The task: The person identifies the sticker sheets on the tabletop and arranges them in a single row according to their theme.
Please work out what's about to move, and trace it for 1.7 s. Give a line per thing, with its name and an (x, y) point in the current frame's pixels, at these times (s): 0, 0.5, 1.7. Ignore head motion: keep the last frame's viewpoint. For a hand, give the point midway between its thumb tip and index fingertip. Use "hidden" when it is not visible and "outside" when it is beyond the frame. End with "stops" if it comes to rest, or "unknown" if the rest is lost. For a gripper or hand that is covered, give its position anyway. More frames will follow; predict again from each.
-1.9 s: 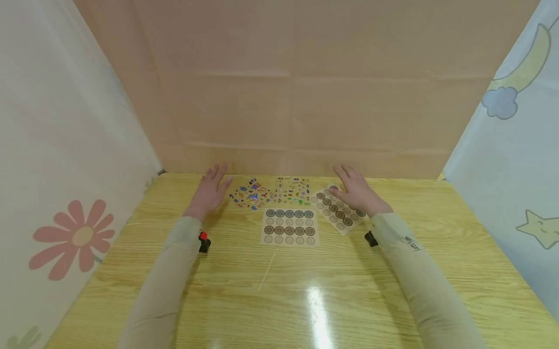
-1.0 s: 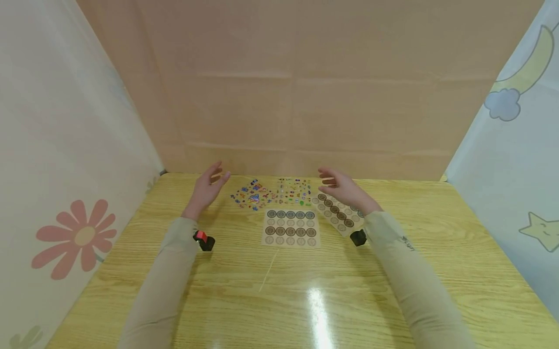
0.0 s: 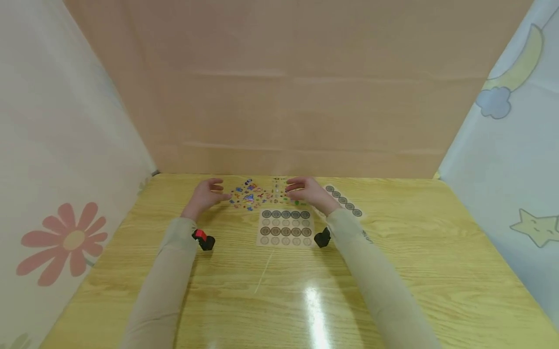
right hand: (291, 188) (285, 194) (278, 190)

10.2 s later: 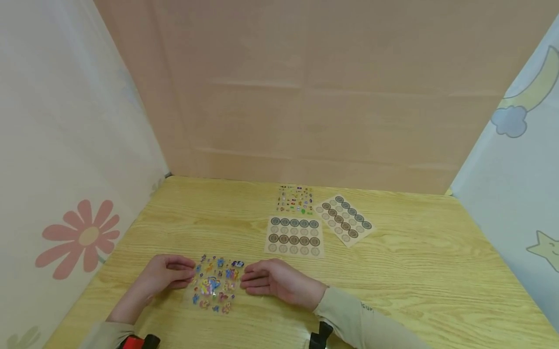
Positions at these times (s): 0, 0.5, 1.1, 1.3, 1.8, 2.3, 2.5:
left hand: (195, 275) (195, 275) (194, 275) (194, 275) (192, 276) (189, 270) (196, 263)

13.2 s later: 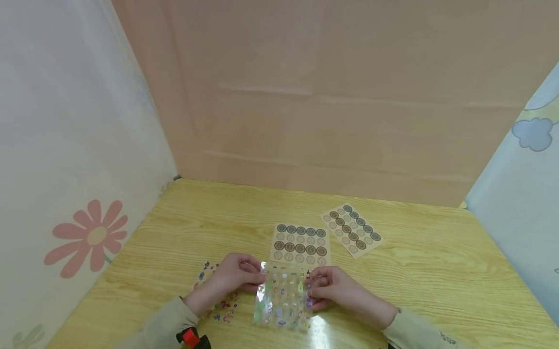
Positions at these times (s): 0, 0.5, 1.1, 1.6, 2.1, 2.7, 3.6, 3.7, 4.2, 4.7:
left hand: (268, 278) (263, 281) (261, 282) stops

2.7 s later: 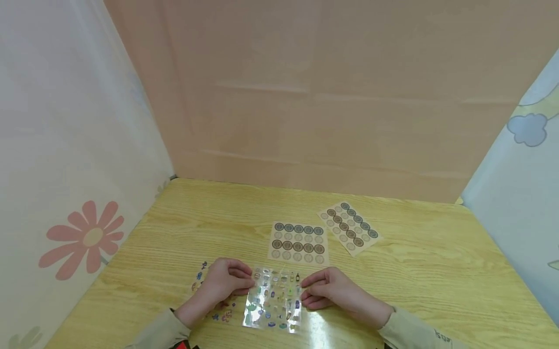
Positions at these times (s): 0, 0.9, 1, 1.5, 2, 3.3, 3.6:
left hand: (256, 283) (257, 283) (256, 283) (255, 284) (255, 283) (266, 266) (272, 259)

